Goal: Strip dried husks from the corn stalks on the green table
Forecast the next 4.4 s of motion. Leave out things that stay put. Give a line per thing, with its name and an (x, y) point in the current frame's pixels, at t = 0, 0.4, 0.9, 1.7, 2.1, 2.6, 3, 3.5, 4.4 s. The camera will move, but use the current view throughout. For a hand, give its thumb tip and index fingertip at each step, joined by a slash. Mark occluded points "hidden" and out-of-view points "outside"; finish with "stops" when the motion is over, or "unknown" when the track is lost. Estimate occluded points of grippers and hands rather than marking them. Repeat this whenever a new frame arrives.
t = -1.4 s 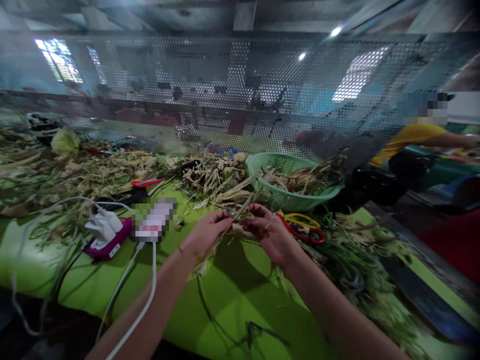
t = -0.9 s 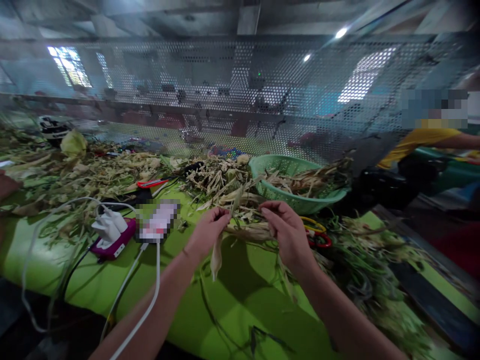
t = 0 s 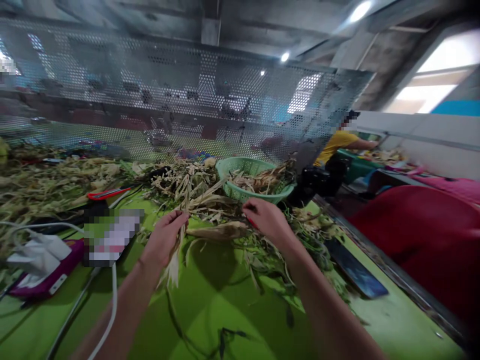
dried stalk with pale husks: (184, 222) (181, 220) (180, 220) (179, 221) (178, 221) (178, 221) (179, 221) (182, 221) (173, 218)
red-handled scissors: (254, 222) (253, 220) (251, 212) (226, 213) (224, 214) (217, 218) (213, 219) (209, 221) (247, 215)
left hand: (192, 214)/(188, 217) (188, 212)/(184, 215) (185, 211)/(183, 213) (183, 209)/(185, 210) (183, 209)/(184, 211) (181, 209)/(181, 210) (183, 210)/(182, 211) (186, 214)/(183, 212) (175, 206)/(176, 207)
right hand: (245, 213)/(243, 214) (264, 227)/(258, 216) (255, 218)/(247, 203) (234, 221)/(230, 204) (237, 220)/(229, 205) (229, 226)/(221, 211) (220, 232)/(217, 212) (218, 232)/(211, 218) (257, 217)/(247, 205)

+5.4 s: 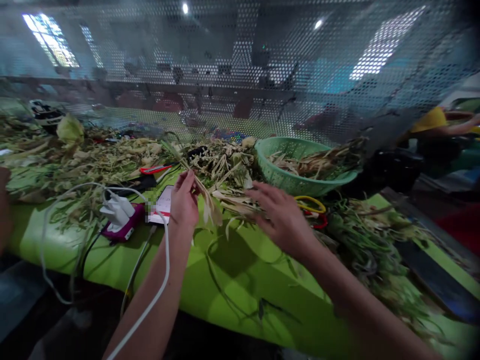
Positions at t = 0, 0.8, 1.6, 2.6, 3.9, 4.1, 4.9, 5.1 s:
dried stalk with pale husks: (195, 181) (191, 180) (198, 185) (219, 185) (249, 189) (236, 190) (256, 195) (257, 197)
left hand: (193, 171)/(190, 174) (182, 168)/(180, 175) (191, 173)/(187, 177) (209, 178)/(209, 182) (249, 201)/(249, 212) (238, 193)/(239, 202) (248, 207)/(246, 216) (251, 208)/(249, 217)
right hand: (254, 212)/(244, 193) (211, 310)/(199, 261) outside (264, 203)/(261, 197) (268, 188)/(260, 193) (245, 211)/(240, 218) (276, 185)/(273, 191) (269, 189)/(268, 194)

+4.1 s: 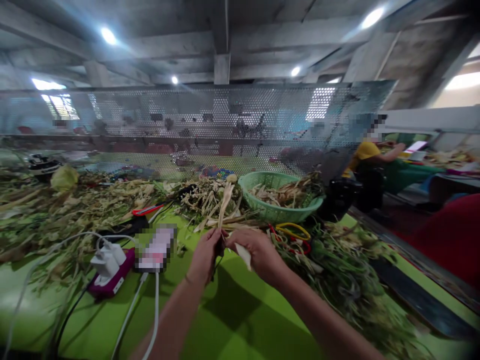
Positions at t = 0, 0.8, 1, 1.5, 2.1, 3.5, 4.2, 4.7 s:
dried stalk with pale husks: (222, 225) (240, 228) (241, 230) (239, 228) (229, 227) (239, 230) (232, 231) (229, 235)
left hand: (225, 227)/(226, 236) (235, 240)/(235, 250) (238, 241)/(237, 251) (236, 237)/(236, 243) (230, 232)/(229, 235) (238, 237)/(236, 242) (244, 245)/(245, 245) (236, 239)/(238, 249)
right hand: (231, 244)/(228, 252) (254, 218)/(254, 223) (249, 222)/(251, 226) (250, 224)/(252, 226) (242, 251)/(237, 257) (245, 228)/(249, 235) (229, 242)/(228, 245) (246, 232)/(234, 226)

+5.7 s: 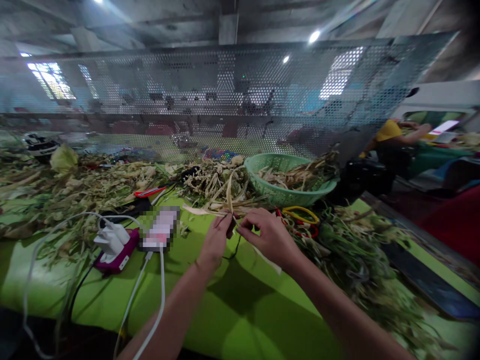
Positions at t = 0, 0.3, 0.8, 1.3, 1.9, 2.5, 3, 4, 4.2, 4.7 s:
dried stalk with pale husks: (230, 215) (227, 215) (230, 217) (240, 221) (244, 224) (240, 221) (236, 219) (224, 214) (230, 211) (231, 215)
left hand: (233, 215)/(237, 220) (231, 214)/(234, 217) (232, 213)/(236, 218) (242, 221)/(245, 230) (249, 228)/(242, 233) (241, 224)/(240, 222) (237, 220)/(233, 218) (230, 214)/(225, 216) (239, 219)/(233, 217) (236, 216)/(230, 217)
right hand: (238, 228)/(243, 234) (234, 230)/(237, 236) (242, 219)/(244, 220) (248, 214)/(248, 217) (252, 214)/(251, 203) (252, 213)/(251, 213) (251, 215)/(248, 216) (227, 238)/(230, 243) (238, 223)/(236, 213) (247, 219)/(246, 217)

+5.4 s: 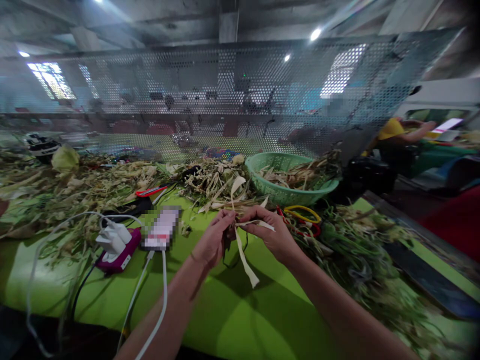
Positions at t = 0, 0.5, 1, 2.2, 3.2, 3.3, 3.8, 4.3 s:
dried stalk with pale husks: (236, 220) (236, 217) (231, 213) (243, 218) (246, 213) (246, 212) (238, 216) (244, 219)
left hand: (236, 213)/(233, 219) (237, 217)/(231, 218) (231, 217)/(224, 215) (240, 223)/(237, 223) (247, 224)/(247, 222) (245, 223)/(246, 221) (239, 222)/(237, 222) (245, 232)/(248, 228)
right hand: (242, 225)/(244, 223) (246, 219)/(248, 217) (246, 222)/(234, 208) (243, 218)/(243, 221) (246, 218)/(258, 215) (246, 217)/(257, 214) (247, 218)/(245, 214) (240, 222)/(242, 222)

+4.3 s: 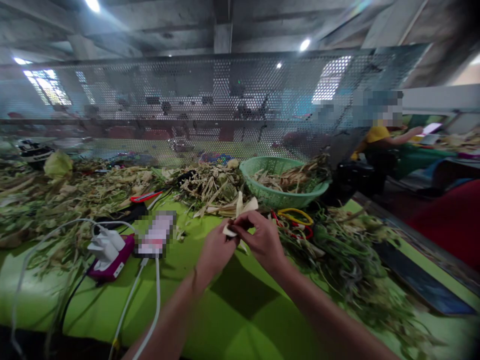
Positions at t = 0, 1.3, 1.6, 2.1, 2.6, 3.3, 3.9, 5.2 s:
left hand: (238, 235)/(241, 232) (235, 224)/(233, 238) (233, 229)/(235, 238) (232, 230)/(234, 234) (227, 235)/(233, 229) (237, 229)/(237, 226) (233, 226)/(230, 226) (232, 229)/(230, 227)
right hand: (233, 225)/(236, 226) (242, 215)/(244, 217) (247, 211)/(249, 209) (238, 227)/(235, 227) (241, 229)/(235, 229) (240, 227)/(238, 227) (235, 229)/(236, 228) (235, 229)/(237, 224)

